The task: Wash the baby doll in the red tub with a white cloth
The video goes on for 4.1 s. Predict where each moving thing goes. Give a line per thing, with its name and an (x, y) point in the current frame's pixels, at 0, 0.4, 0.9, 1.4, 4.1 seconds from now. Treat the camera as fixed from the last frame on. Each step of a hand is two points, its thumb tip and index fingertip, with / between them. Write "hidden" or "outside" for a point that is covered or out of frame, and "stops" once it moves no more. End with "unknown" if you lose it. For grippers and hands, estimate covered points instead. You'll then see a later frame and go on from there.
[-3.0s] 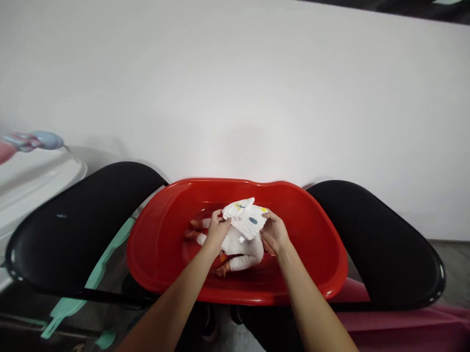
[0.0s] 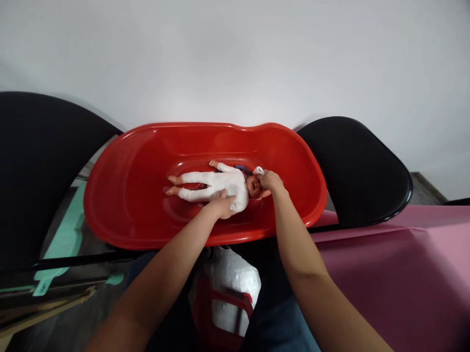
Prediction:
white patterned cloth: (259, 172) (258, 171) (268, 168) (264, 175) hidden
right hand: (257, 173)/(260, 176) (253, 170)/(257, 176) (267, 172)/(271, 173) (258, 186)/(261, 185) unknown

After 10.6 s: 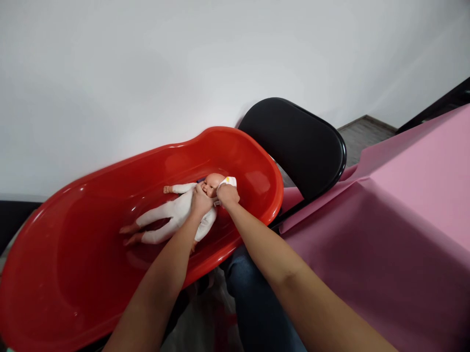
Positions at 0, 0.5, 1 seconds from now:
white patterned cloth: (228, 184) (220, 176) (218, 176)
right hand: (220, 181)/(222, 188) (217, 175)/(220, 177) (213, 175)/(212, 172)

